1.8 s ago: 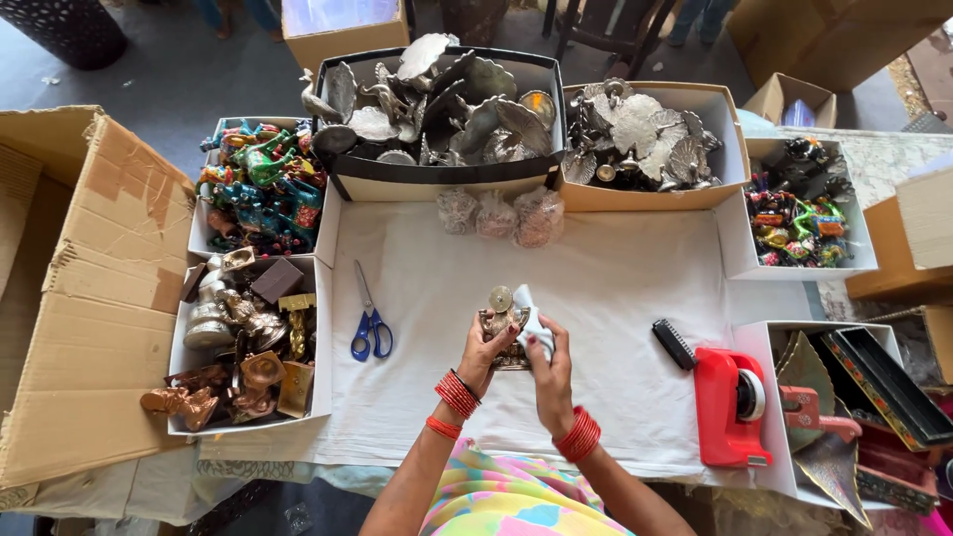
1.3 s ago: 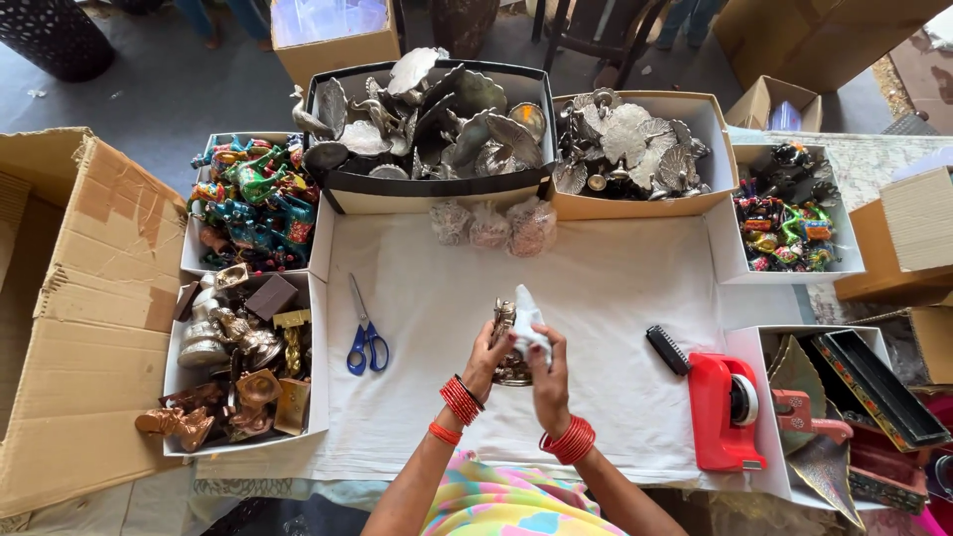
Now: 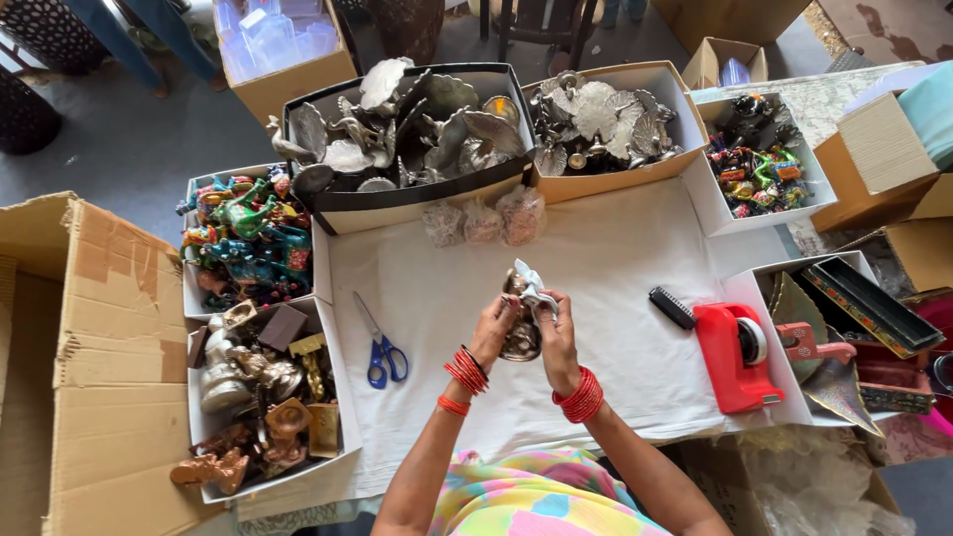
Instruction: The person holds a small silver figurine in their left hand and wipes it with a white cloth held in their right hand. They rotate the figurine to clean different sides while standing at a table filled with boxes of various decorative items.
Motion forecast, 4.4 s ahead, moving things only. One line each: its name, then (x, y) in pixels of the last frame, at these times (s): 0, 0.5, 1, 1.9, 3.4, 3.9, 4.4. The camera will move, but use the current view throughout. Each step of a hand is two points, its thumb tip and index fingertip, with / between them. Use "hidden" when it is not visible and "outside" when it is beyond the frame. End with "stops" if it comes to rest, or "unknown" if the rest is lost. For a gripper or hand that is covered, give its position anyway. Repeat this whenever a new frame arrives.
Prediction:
small silver figurine: (517, 317) (553, 314) (545, 303) (531, 304) (533, 325) (531, 320) (534, 317)
white wiping cloth: (533, 289) (573, 280) (565, 284) (544, 291) (530, 285) (526, 296) (550, 292)
left hand: (514, 298)/(526, 299) (549, 294)/(558, 291) (533, 282)/(542, 272) (529, 286)/(527, 276) (522, 296)/(536, 289) (517, 298)/(531, 294) (521, 293)/(532, 284)
right hand: (545, 307)/(541, 297) (578, 298)/(578, 285) (573, 299)/(570, 288) (556, 316)/(552, 302) (553, 297)/(543, 287) (556, 308)/(543, 299) (562, 311)/(555, 297)

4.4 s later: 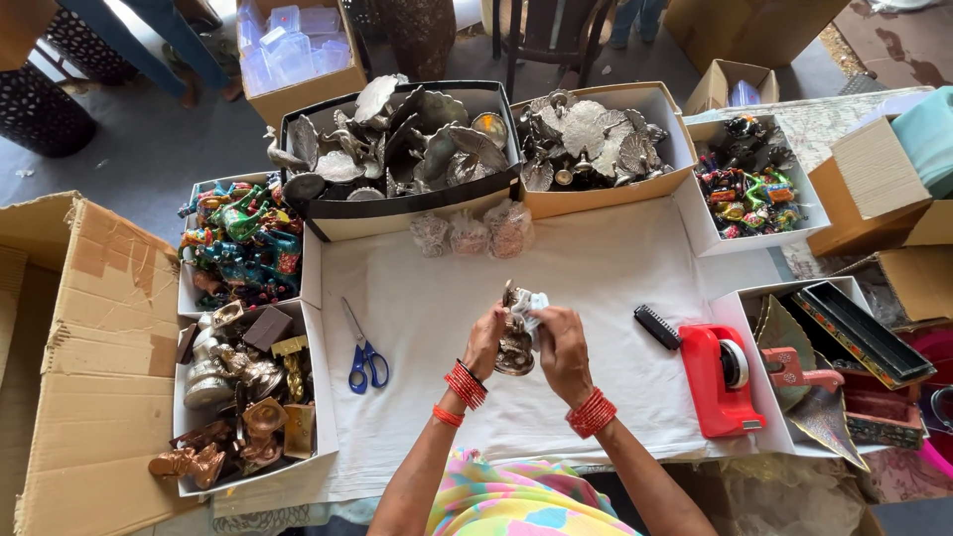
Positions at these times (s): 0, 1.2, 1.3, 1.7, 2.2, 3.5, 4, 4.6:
small silver figurine: (514, 332) (499, 329) (501, 338) (502, 320) (503, 340) (502, 339) (495, 331) (494, 331)
white wiping cloth: (530, 308) (514, 321) (524, 310) (498, 329) (503, 320) (513, 300) (490, 329) (499, 330)
left hand: (501, 307)/(516, 298) (484, 306)/(514, 292) (481, 310)/(516, 302) (479, 315)/(502, 310) (480, 317)/(500, 311) (482, 305)/(513, 314) (476, 304)/(496, 311) (462, 304)/(501, 306)
right hand: (541, 328)/(534, 314) (531, 355)/(517, 348) (539, 334)/(528, 329) (526, 347)/(511, 342) (523, 341)/(511, 336) (532, 318)/(524, 309) (508, 356)/(501, 342) (511, 349)/(506, 340)

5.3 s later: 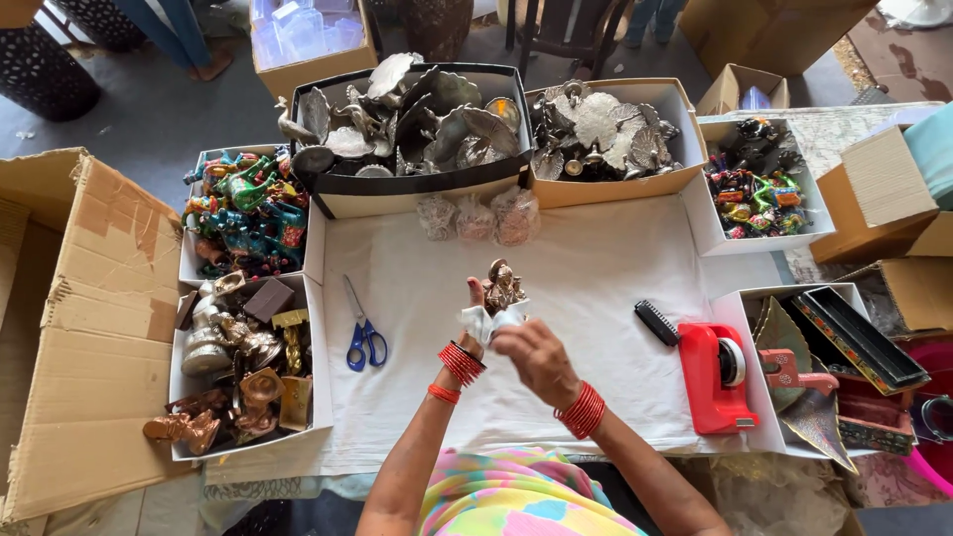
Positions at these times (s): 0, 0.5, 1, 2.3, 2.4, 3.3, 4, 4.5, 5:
small silver figurine: (502, 298) (502, 298) (499, 301) (496, 298) (496, 301) (498, 309) (499, 318) stops
white wiping cloth: (491, 322) (490, 332) (489, 333) (498, 324) (491, 337) (506, 310) (522, 308) (521, 319) (522, 320)
left hand: (468, 278)/(509, 280) (467, 281)/(512, 282) (464, 287)/(506, 285) (477, 288)/(495, 284) (473, 287)/(495, 281) (480, 290)/(506, 290) (467, 291)/(503, 294) (468, 296)/(503, 302) (498, 312)/(500, 306)
right hand: (505, 346)/(499, 339) (506, 353)/(501, 349) (507, 355)/(502, 350) (510, 346)/(508, 342) (502, 357)/(500, 352) (506, 339)/(502, 327) (531, 324)/(530, 317) (527, 332)/(524, 326) (527, 337)/(526, 331)

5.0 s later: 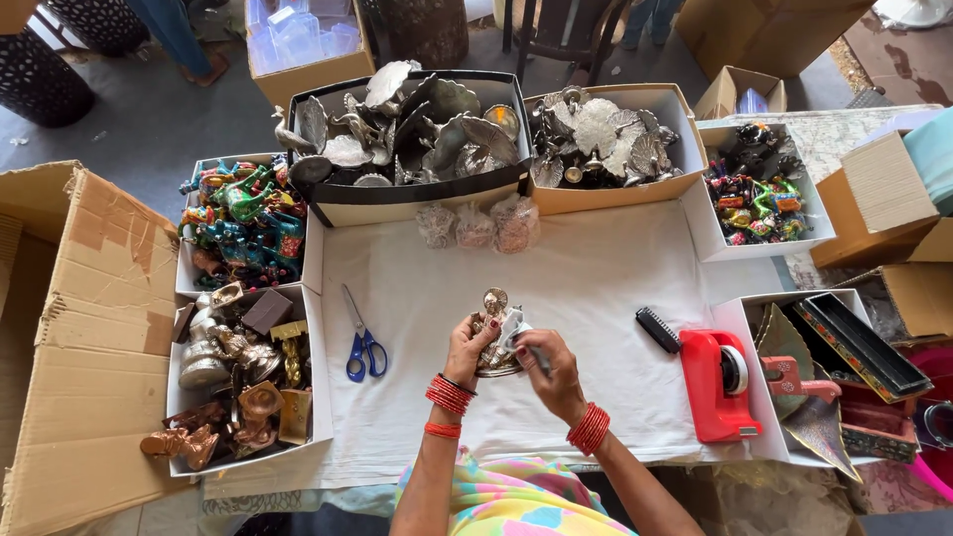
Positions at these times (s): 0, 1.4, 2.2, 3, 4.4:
small silver figurine: (496, 333) (503, 332) (502, 347) (505, 352) (511, 354)
white wiping cloth: (517, 332) (502, 347) (517, 314) (552, 337) (545, 358)
left hand: (492, 323)/(495, 316) (494, 327)/(497, 309) (487, 323)/(501, 309) (497, 328)/(508, 315) (503, 330)/(514, 317)
right hand: (522, 349)/(520, 343) (515, 361)/(516, 357) (534, 327)/(528, 325) (567, 341)/(562, 322) (546, 347)/(537, 338)

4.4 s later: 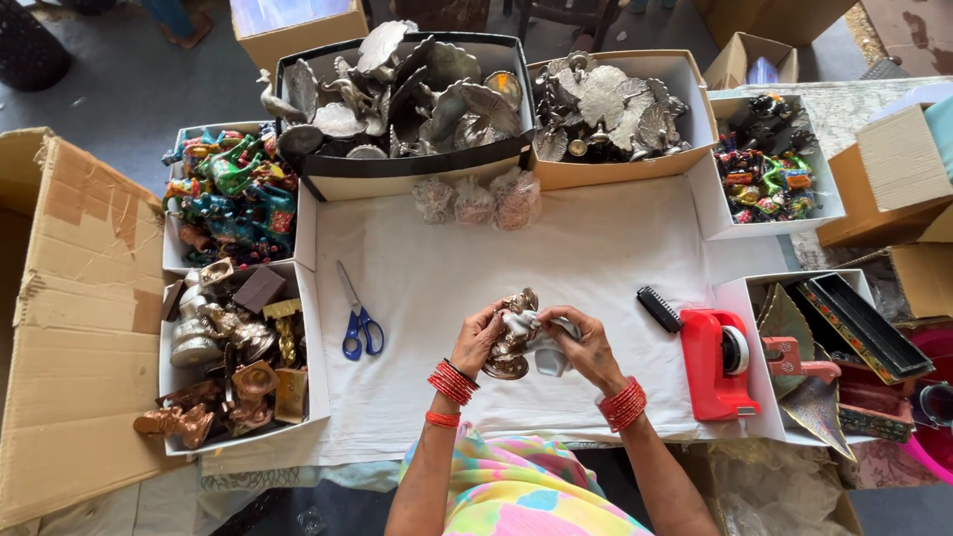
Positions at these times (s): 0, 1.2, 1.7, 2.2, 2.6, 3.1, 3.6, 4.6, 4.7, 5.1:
small silver figurine: (511, 337) (497, 309) (501, 326) (501, 328) (498, 311) (494, 312) (486, 311) (489, 323) (488, 321) (481, 322)
white wiping cloth: (545, 341) (488, 341) (495, 311) (496, 319) (481, 339) (489, 347) (487, 345) (517, 339) (519, 336) (499, 331)
left hand: (503, 312)/(514, 298) (480, 310)/(499, 300) (483, 315)/(503, 307) (477, 320)/(495, 308) (493, 328)/(487, 304) (477, 306)/(499, 303) (464, 303)/(492, 293) (485, 311)/(484, 305) (484, 309)/(481, 303) (447, 311)/(471, 307)
right hand: (546, 329)/(537, 321) (504, 357)/(503, 343) (507, 329)/(506, 317) (512, 336)/(504, 324) (495, 362)/(490, 353) (492, 369)/(487, 360) (492, 362)/(495, 354) (530, 327)/(523, 330) (530, 322)/(522, 327) (512, 339)/(510, 335)

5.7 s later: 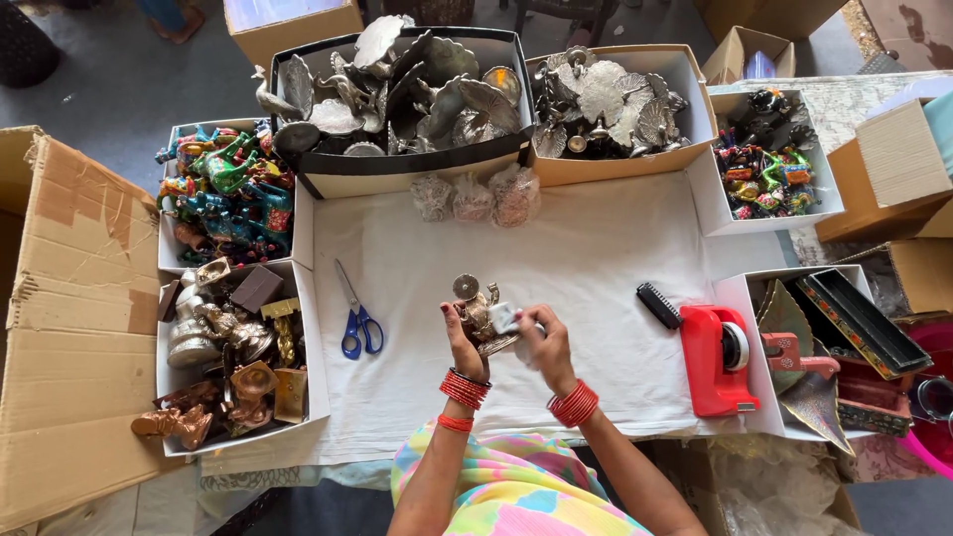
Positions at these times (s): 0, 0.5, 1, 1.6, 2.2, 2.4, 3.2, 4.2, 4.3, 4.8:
small silver figurine: (478, 317) (485, 314) (492, 317) (500, 323) (491, 320) (508, 332) (500, 325) (491, 322) (495, 325) (481, 315)
white wiping cloth: (511, 325) (488, 330) (492, 324) (537, 320) (505, 330) (535, 330) (535, 351) (518, 334) (528, 332) (508, 340)
left hand: (440, 307)/(468, 301) (448, 304)/(476, 302) (460, 303)/(487, 303) (493, 304)/(494, 303) (486, 305)/(487, 301) (499, 309)/(503, 303) (527, 328)/(489, 289) (499, 312)/(489, 298) (507, 317)/(494, 303) (504, 309)/(487, 293)
right hand: (517, 319)/(517, 321) (494, 329)/(502, 319) (502, 336)/(507, 325) (521, 315)/(517, 315) (512, 333)/(517, 324) (527, 320)/(521, 316) (523, 326)/(527, 322) (519, 333)/(519, 322) (527, 327)/(524, 318) (506, 347)/(507, 335)

